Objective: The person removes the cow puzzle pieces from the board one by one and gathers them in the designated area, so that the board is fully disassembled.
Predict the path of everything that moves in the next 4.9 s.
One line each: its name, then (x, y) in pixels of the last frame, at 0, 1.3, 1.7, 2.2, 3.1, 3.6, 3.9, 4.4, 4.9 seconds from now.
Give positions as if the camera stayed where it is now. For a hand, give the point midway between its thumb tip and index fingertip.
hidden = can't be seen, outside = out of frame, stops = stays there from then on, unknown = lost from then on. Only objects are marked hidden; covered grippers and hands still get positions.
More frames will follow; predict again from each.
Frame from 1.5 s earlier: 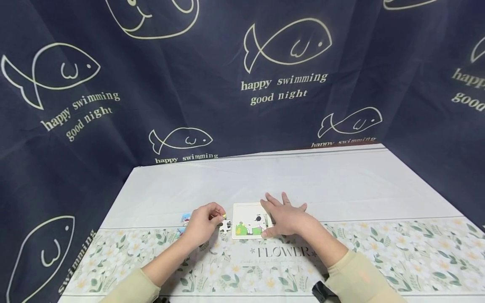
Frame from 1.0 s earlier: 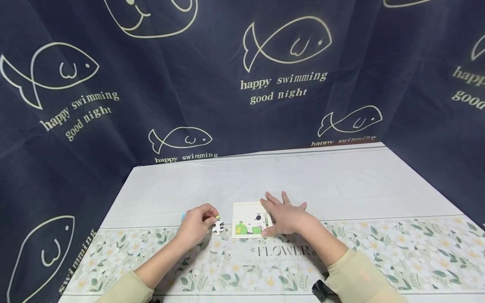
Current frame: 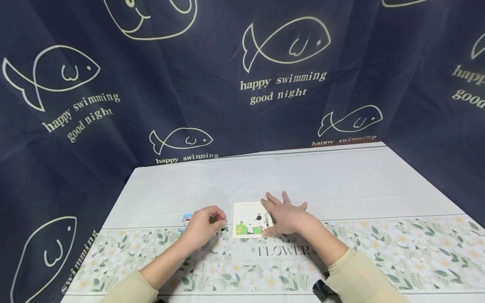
white puzzle piece with large black patch: (258, 219) (258, 218) (258, 218) (251, 213) (227, 214) (224, 213) stops
left hand: (230, 223) (263, 220) (263, 216) (254, 211) (227, 210) (225, 210) (227, 210) (246, 223) (248, 229)

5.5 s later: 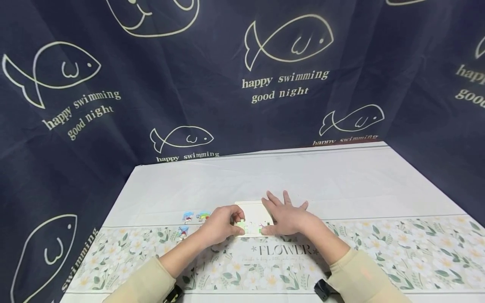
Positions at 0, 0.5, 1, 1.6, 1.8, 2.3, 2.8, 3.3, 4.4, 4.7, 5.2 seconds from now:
green and yellow corner puzzle piece: (240, 226) (241, 226) (240, 225) (212, 228) (202, 232) (183, 245) (178, 247) stops
left hand: (249, 228) (248, 227) (244, 220) (216, 221) (206, 225) (188, 237) (185, 239) (182, 232) (215, 221) (234, 220) (255, 227)

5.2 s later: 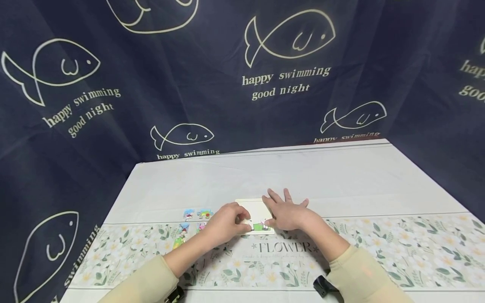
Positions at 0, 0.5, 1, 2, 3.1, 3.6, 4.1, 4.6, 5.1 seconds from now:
puzzle piece with cow leg on green grass: (256, 226) (255, 226) (253, 225) (212, 229) (199, 241) stops
left hand: (255, 225) (255, 227) (251, 222) (212, 227) (201, 234) (206, 229) (230, 222) (256, 222) (267, 227)

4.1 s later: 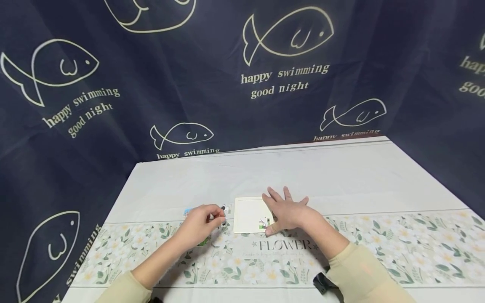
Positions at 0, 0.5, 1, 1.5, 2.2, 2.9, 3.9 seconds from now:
white and green corner puzzle piece with pink spot: (264, 224) (264, 224) (265, 223) (265, 222) (252, 221) (219, 230) (216, 241)
left hand: (230, 221) (256, 220) (267, 225) (267, 223) (253, 220) (221, 230) (218, 237)

